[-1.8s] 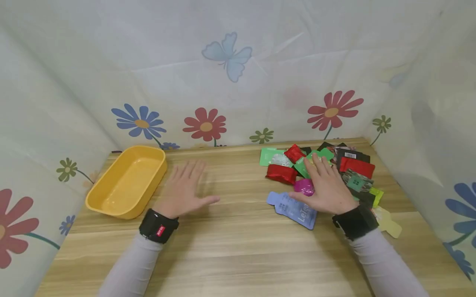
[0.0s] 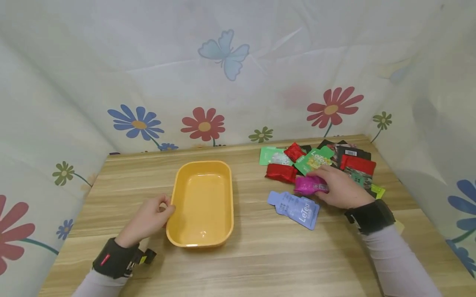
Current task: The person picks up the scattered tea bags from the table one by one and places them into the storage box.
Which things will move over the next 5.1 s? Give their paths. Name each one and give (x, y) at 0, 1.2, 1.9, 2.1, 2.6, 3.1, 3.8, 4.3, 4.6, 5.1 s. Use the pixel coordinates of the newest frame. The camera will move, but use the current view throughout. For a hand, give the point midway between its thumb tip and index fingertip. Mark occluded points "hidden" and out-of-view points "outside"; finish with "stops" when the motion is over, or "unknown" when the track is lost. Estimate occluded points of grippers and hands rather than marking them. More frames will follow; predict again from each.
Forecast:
yellow plastic storage box: (201, 205) (242, 228) stops
magenta tea packet: (311, 185) (234, 199) stops
red foil tea packet: (280, 173) (280, 173) (276, 172) (276, 171) (272, 169) (247, 194) (234, 217) stops
blue LeTea pouch: (295, 209) (295, 209) (295, 209) (295, 209) (295, 209) (295, 209) (295, 209) (285, 204) stops
left hand: (178, 206) (218, 218) (216, 215) stops
right hand: (312, 185) (258, 171) (277, 173) (277, 173) (271, 172) (248, 198) (260, 193) (286, 201) (288, 203) (293, 202)

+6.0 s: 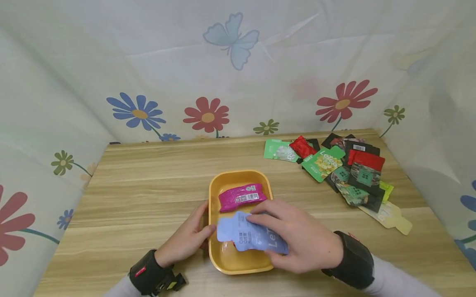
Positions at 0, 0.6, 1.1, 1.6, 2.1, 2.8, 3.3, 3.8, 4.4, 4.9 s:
blue LeTea pouch: (251, 233) (270, 250) stops
green and yellow LeTea pouch: (323, 163) (323, 163) (318, 167) (316, 167) (310, 167) (262, 198) (247, 232) (245, 243) stops
black tea sachet with green label: (365, 177) (365, 177) (365, 177) (365, 177) (365, 177) (365, 177) (365, 177) (365, 177) (359, 175) (355, 173)
right hand: (257, 234) (286, 191) (317, 168) (318, 165) (312, 167) (262, 199) (245, 231) (277, 205) (349, 165) (360, 169)

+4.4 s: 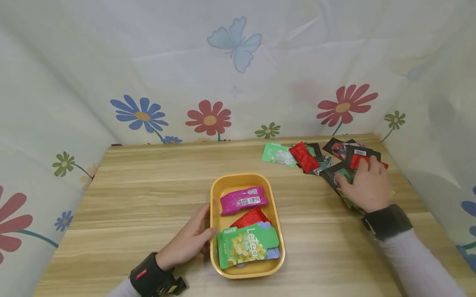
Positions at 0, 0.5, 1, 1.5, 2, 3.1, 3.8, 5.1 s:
black tea sachet with green label: (361, 178) (357, 177) (355, 178) (357, 180) (366, 183) (276, 197) (229, 229) (229, 229)
black tea sachet with green label: (356, 198) (356, 198) (356, 198) (356, 198) (356, 198) (356, 198) (356, 198) (345, 208)
right hand: (351, 168) (361, 173) (360, 177) (362, 182) (369, 180) (274, 200) (250, 210) (345, 204)

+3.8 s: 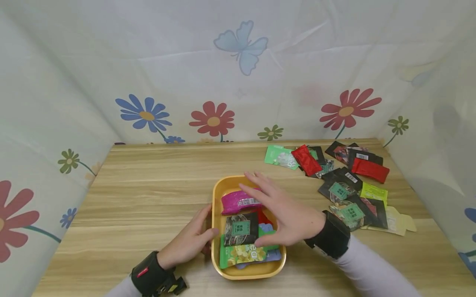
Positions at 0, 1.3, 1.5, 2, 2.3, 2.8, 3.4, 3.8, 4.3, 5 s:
black tea sachet with green label: (352, 214) (346, 212) (347, 212) (334, 204) (295, 206) (243, 221) (234, 228) stops
red foil tea packet: (306, 161) (306, 161) (306, 161) (306, 161) (306, 161) (306, 161) (302, 158) (299, 157) (300, 158) (275, 166)
right hand: (252, 211) (347, 207) (347, 208) (329, 198) (288, 203) (237, 218) (278, 162) (300, 156) (304, 161) (279, 168)

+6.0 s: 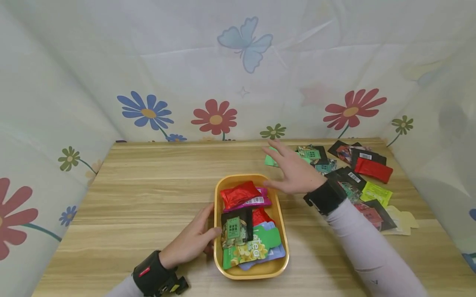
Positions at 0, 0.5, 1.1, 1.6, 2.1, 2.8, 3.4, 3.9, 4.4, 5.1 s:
mint green LeTea pouch: (272, 159) (280, 158) (281, 157) (280, 159) (264, 170) (247, 223) stops
black tea sachet with teal label: (348, 191) (348, 191) (348, 191) (348, 191) (348, 191) (348, 191) (342, 191) (338, 191) (338, 188) (324, 183)
right hand: (265, 165) (284, 157) (287, 159) (286, 162) (269, 172) (254, 216) (312, 189) (333, 186) (334, 187) (317, 182)

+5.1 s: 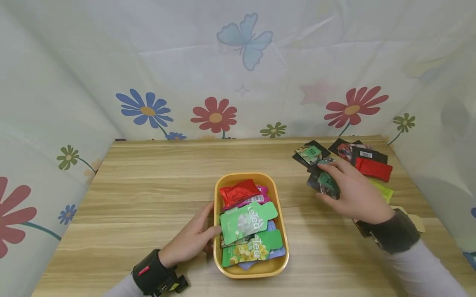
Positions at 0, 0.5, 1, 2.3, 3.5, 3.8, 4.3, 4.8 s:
black tea sachet with teal label: (324, 182) (275, 196) (235, 218) stops
black tea sachet with red label: (375, 217) (375, 217) (375, 217) (363, 215) (269, 215) (258, 209) (255, 216) (255, 216)
right hand: (317, 181) (268, 196) (243, 218) (361, 211) (264, 211) (253, 207) (281, 200) (351, 211)

